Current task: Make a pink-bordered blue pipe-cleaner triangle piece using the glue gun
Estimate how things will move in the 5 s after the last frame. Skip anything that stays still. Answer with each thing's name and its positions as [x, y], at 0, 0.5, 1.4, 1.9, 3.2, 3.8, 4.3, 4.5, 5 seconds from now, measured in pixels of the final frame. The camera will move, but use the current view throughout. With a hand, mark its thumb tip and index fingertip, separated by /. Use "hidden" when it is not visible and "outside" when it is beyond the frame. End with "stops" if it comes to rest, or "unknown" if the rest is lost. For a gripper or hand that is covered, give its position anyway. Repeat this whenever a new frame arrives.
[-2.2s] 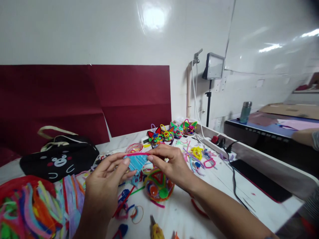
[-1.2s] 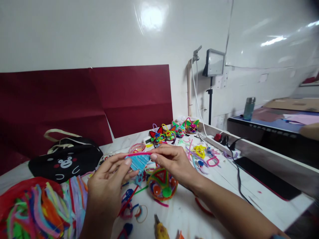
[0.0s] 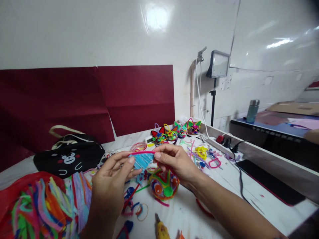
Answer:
blue pipe-cleaner triangle with pink border strip: [143, 160] [146, 162] [148, 165] stops
left hand: [136, 157]/[129, 154] [142, 158]/[134, 155] [145, 161]/[139, 157] [146, 161]/[140, 158] [149, 164]/[143, 160] [145, 163]/[142, 159] [146, 161]/[140, 159] [149, 163]/[142, 159] [148, 163]/[142, 160]
right hand: [154, 156]/[153, 155] [151, 164]/[148, 151] [154, 160]/[152, 162] [154, 159]/[154, 163] [153, 163]/[150, 162] [154, 161]/[150, 162] [155, 159]/[152, 162] [155, 160]/[152, 164] [154, 162]/[151, 164]

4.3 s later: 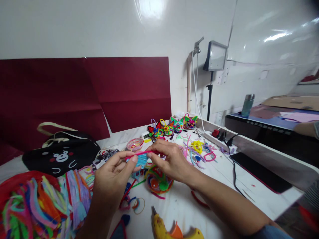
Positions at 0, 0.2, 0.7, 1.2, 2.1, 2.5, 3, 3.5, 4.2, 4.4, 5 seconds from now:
blue pipe-cleaner triangle with pink border strip: [141, 160] [143, 162] [142, 162] [143, 162] [145, 166] [145, 166] [144, 166] [145, 167] [143, 165] [139, 163] [136, 163]
left hand: [140, 157]/[134, 155] [143, 158]/[136, 155] [142, 159]/[136, 156] [143, 157]/[138, 156] [144, 160]/[145, 159] [142, 161]/[143, 161] [141, 160]/[142, 160] [143, 161]/[144, 161] [139, 158]/[139, 158] [135, 155]/[133, 155] [134, 155]/[132, 154]
right hand: [149, 154]/[146, 158] [149, 156]/[146, 160] [148, 158]/[145, 160] [149, 156]/[149, 161] [149, 159]/[148, 163] [149, 160]/[148, 164] [150, 162]/[148, 163] [151, 161]/[151, 165] [148, 156]/[146, 153] [159, 148]/[157, 140] [141, 164]/[145, 169]

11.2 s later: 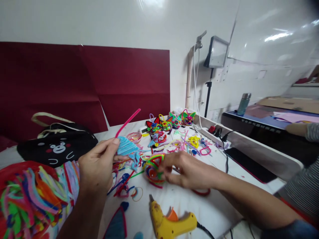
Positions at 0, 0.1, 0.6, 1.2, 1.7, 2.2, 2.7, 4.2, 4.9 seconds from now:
blue pipe-cleaner triangle with pink border strip: [125, 146] [123, 146] [116, 144] [126, 146] [136, 149] [140, 152] stops
yellow hot glue gun: [166, 225] [166, 225] [166, 226] [163, 209] [160, 180] [161, 182] stops
left hand: [119, 140]/[118, 138] [116, 140]/[115, 137] [110, 139]/[108, 136] [120, 140]/[120, 139] [131, 145]/[133, 145] [137, 148]/[140, 147] stops
right hand: [165, 177]/[160, 177] [178, 209]/[166, 200] [174, 220]/[169, 211] [173, 216]/[170, 205] [164, 192]/[158, 179] [164, 196]/[162, 185] [162, 197]/[162, 187] [165, 194]/[164, 188] [165, 193]/[163, 187]

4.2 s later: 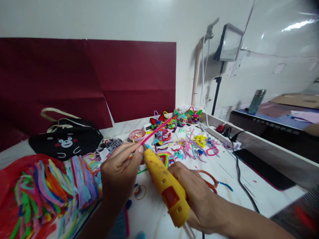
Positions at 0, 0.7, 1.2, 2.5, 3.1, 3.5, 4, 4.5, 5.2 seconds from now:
blue pipe-cleaner triangle with pink border strip: [143, 152] [143, 152] [142, 151] [137, 148] [138, 149] [138, 149] [138, 149] [136, 148] [134, 147]
left hand: [139, 149]/[144, 146] [140, 148]/[144, 146] [140, 147]/[142, 148] [131, 143]/[133, 143] stops

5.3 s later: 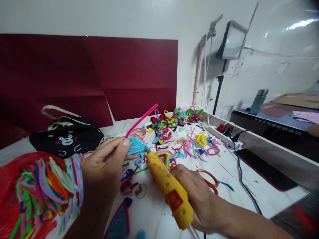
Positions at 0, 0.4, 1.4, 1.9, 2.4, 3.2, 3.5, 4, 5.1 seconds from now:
blue pipe-cleaner triangle with pink border strip: [135, 145] [140, 149] [136, 147] [132, 145] [131, 145] [133, 146] [136, 147] [142, 149] [144, 150]
left hand: [129, 139]/[130, 139] [136, 143]/[138, 144] [130, 141]/[130, 140] [124, 140]/[125, 139] [122, 139]/[124, 138] [127, 141]/[127, 139] [131, 141]/[131, 140] [138, 143]/[138, 145] [141, 146]/[144, 148]
right hand: [174, 204]/[170, 192] [172, 208]/[167, 191] [173, 205]/[168, 191] [174, 205]/[170, 193] [174, 205]/[173, 196] [174, 210]/[172, 197] [174, 210]/[172, 197] [176, 211]/[172, 195] [174, 201]/[171, 193]

